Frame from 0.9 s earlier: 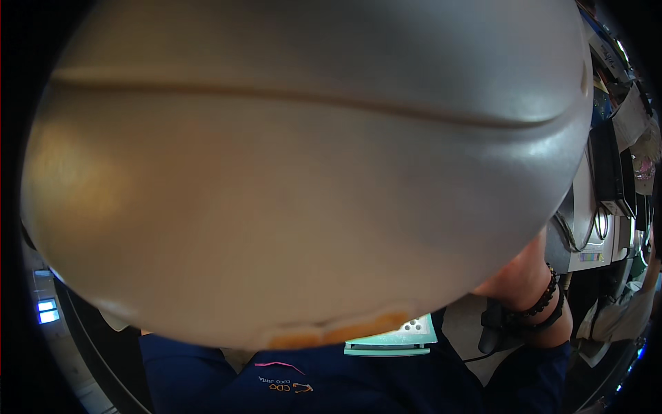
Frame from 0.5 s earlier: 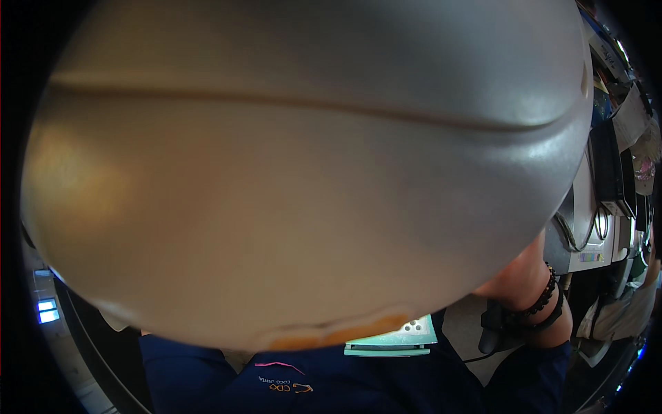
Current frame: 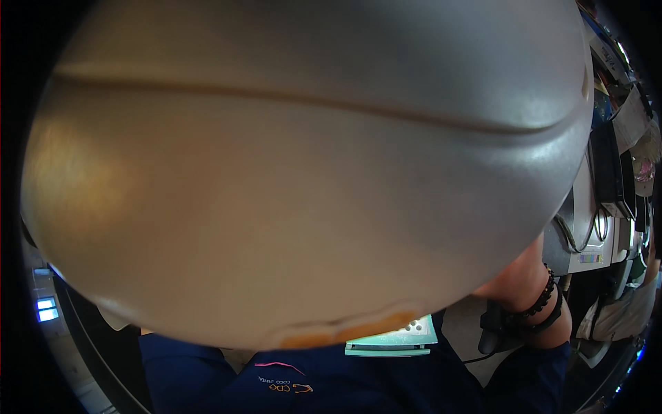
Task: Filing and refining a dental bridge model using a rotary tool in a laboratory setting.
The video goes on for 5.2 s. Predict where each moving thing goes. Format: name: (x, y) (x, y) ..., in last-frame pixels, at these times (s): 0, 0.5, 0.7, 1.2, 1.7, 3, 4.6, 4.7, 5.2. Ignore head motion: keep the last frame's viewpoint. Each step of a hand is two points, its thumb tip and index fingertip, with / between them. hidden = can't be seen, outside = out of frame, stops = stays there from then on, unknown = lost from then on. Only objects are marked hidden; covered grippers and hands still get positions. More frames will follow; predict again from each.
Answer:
left hand: (348, 242)/(358, 232) (347, 243)/(358, 233) (348, 244)/(359, 236) (356, 254)/(365, 245) unknown
right hand: (420, 257)/(447, 209) (419, 255)/(444, 207) (419, 256)/(445, 211) (421, 256)/(450, 221) (427, 253)/(460, 222) (426, 255)/(473, 242) (434, 260)/(457, 244) (443, 265)/(440, 244) (436, 270)/(440, 237)

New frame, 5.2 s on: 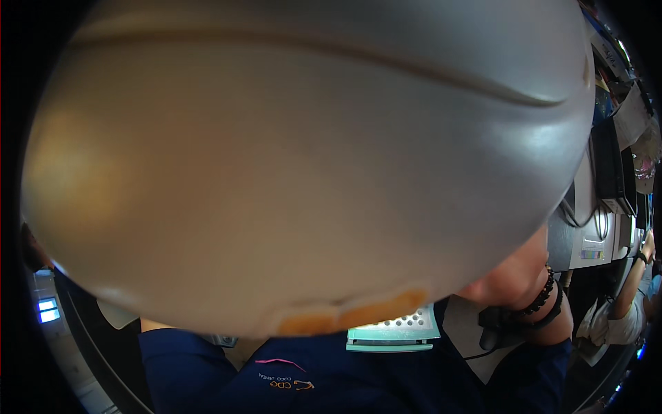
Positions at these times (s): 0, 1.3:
right hand: (435, 256)/(439, 219) (421, 242)/(461, 218)

